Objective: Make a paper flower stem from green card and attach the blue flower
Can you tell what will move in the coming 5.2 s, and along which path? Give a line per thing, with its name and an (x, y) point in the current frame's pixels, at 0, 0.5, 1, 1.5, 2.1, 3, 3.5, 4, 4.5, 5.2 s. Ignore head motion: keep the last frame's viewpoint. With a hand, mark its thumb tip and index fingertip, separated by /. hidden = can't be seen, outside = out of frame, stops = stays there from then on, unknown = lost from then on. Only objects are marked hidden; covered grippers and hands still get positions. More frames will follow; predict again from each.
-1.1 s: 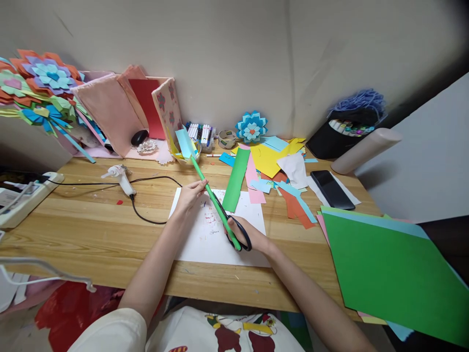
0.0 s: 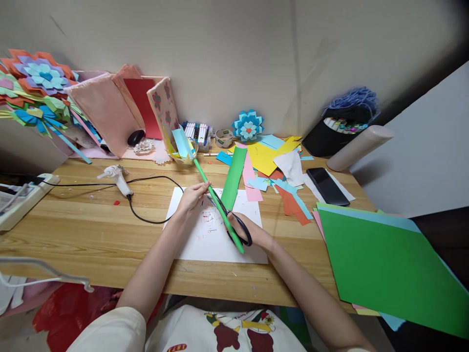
rolled green paper stem: (218, 206) (221, 208) (225, 203) (230, 204) (233, 205) (234, 210) (236, 213) (238, 213) (221, 175) (221, 173)
black-handled scissors: (232, 222) (233, 219) (236, 217) (240, 209) (241, 208) (242, 210) (243, 210) (244, 204) (248, 207) (250, 205)
left hand: (212, 183)/(212, 185) (215, 185)/(215, 186) (224, 195)/(223, 199) (237, 204)/(235, 213) (238, 206)/(235, 215) (241, 211)/(238, 221) (242, 214)/(240, 223) (243, 212)/(240, 221) (228, 190)/(229, 195) (232, 195)/(233, 193)
right hand: (228, 214)/(233, 226) (227, 212)/(233, 224) (227, 208)/(233, 220) (233, 198)/(230, 217) (233, 197)/(234, 221) (234, 197)/(235, 221) (233, 195)/(236, 215) (241, 189)/(237, 211) (233, 215)/(235, 210) (236, 207)/(239, 207)

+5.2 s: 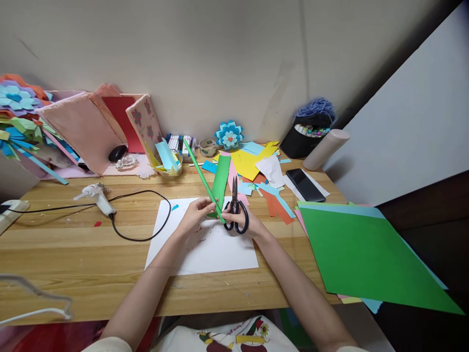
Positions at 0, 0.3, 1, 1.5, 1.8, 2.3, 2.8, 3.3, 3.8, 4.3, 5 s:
rolled green paper stem: (205, 183) (187, 177) (178, 179) (180, 180) (181, 179) (184, 181) (190, 181) (193, 185) (193, 184) (194, 184) (218, 181)
black-handled scissors: (235, 211) (226, 219) (224, 229) (226, 229) (226, 229) (226, 229) (225, 226) (224, 227) (224, 227) (222, 226) (243, 205)
left hand: (217, 204)/(218, 201) (206, 197)/(207, 196) (196, 193)/(196, 193) (197, 194)/(196, 193) (197, 194)/(197, 193) (200, 196)/(200, 195) (202, 198)/(202, 196) (204, 200)/(199, 196) (205, 202)/(198, 196) (207, 205)/(200, 199) (220, 201)/(213, 195)
right hand: (221, 215)/(225, 215) (227, 211)/(216, 225) (222, 222)/(220, 237) (222, 224)/(222, 236) (219, 226)/(223, 235) (214, 231)/(224, 232) (214, 229)/(222, 230) (210, 227)/(221, 229) (209, 227)/(221, 229) (208, 226)/(219, 227) (227, 206)/(234, 205)

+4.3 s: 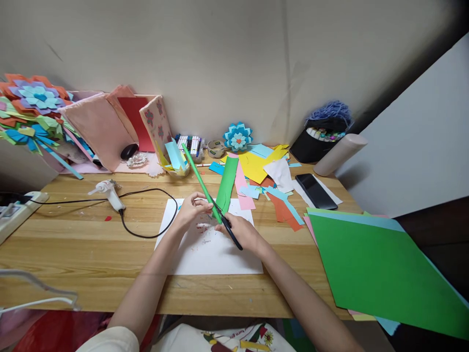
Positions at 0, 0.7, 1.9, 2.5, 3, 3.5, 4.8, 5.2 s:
rolled green paper stem: (202, 185) (226, 183) (244, 156) (254, 169) stops
black-handled scissors: (229, 229) (260, 209) (295, 199) (305, 199) stops
black smartphone: (315, 192) (315, 192) (315, 192) (315, 192) (313, 184) (315, 183) (320, 188) (325, 188)
left hand: (214, 206)/(207, 200) (227, 203)/(220, 196) (254, 178)/(251, 185) (249, 196)/(249, 203) stops
right hand: (214, 227)/(224, 229) (234, 209)/(241, 208) (265, 190)/(267, 196) (297, 184)/(303, 184) (306, 189)/(323, 181) (308, 190)/(324, 183) (324, 197)/(327, 190) (338, 186)/(334, 188)

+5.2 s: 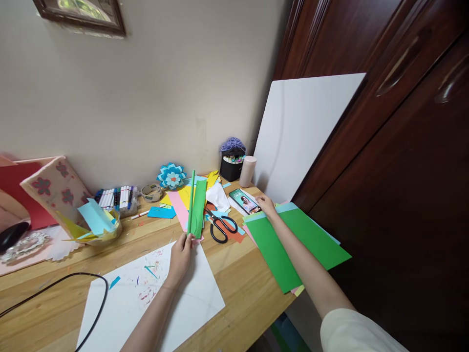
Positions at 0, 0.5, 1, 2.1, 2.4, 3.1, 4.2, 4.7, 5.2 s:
rolled green paper stem: (191, 206) (216, 209) (224, 214) (223, 215) (211, 205) (223, 212) (223, 218) (226, 226) (204, 253)
blue paper flower: (171, 176) (171, 176) (171, 176) (171, 176) (171, 176) (171, 176) hidden (173, 169) (171, 186)
left hand: (191, 235)/(194, 243) (196, 238)/(201, 245) (201, 240)/(201, 251) (199, 241)/(200, 251) (195, 238)/(200, 242) (201, 241)/(205, 245) unknown
right hand: (255, 196)/(254, 198) (195, 237)/(194, 230) (210, 222)/(205, 229) (232, 209)/(232, 211) (217, 222)/(214, 216) (214, 222)/(211, 221) (223, 213)/(221, 207) (222, 213)/(219, 210) (197, 234)/(194, 229)

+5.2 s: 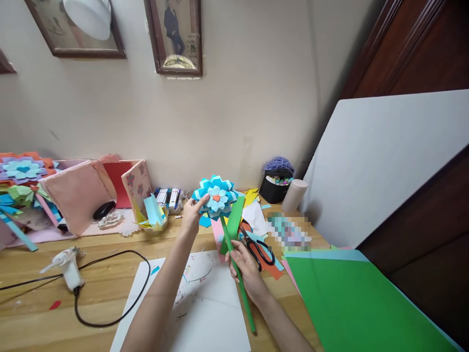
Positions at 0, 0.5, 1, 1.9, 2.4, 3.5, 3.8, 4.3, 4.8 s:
rolled green paper stem: (237, 273) (233, 265) (231, 262) (219, 255) (214, 240) (210, 242) (196, 256) (126, 290) (126, 290)
blue paper flower: (215, 197) (217, 203) (222, 205) (205, 200) (194, 195) (176, 257) (180, 263) (174, 265) (140, 271)
left hand: (209, 196)/(207, 196) (213, 199)/(210, 195) (216, 202)/(213, 200) (198, 195)/(196, 195) (186, 192)/(186, 189) (189, 265)/(191, 257) (182, 256)/(174, 249) (176, 256)/(172, 255) (141, 263)/(140, 253)
right hand: (233, 250)/(229, 244) (232, 252)/(229, 245) (232, 252)/(230, 247) (233, 251)/(220, 269) (226, 259)/(227, 276) (238, 256)/(235, 240) (233, 262)/(229, 252) (199, 282)/(198, 278) (185, 242)/(182, 239)

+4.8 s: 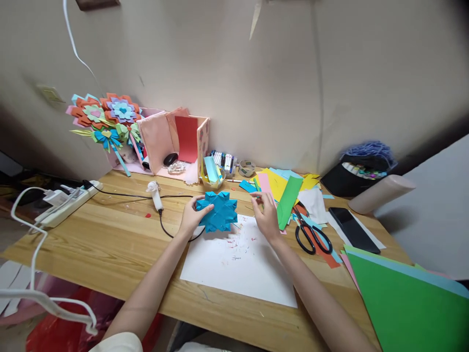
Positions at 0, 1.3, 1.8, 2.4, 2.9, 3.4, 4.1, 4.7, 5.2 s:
blue paper flower: (218, 211) (216, 220) (220, 224) (218, 231) (217, 226) (217, 209) (214, 208) (215, 207) (258, 225)
black smartphone: (353, 231) (353, 231) (353, 231) (353, 231) (353, 231) (353, 231) (353, 231) (353, 231) (348, 216)
left hand: (213, 206)/(209, 198) (215, 213)/(209, 203) (215, 214)/(206, 201) (216, 220)/(211, 211) (216, 217)/(213, 214) (211, 208)/(207, 203) (214, 208)/(211, 204) (216, 209)/(210, 205) (262, 226)/(251, 222)
right hand: (252, 201)/(247, 198) (219, 203)/(217, 204) (201, 207)/(200, 209) (218, 168)/(211, 169) (235, 170)/(230, 173) (223, 217)/(224, 223) (233, 221)/(233, 218) (265, 213)/(264, 212) (344, 222)/(366, 220)

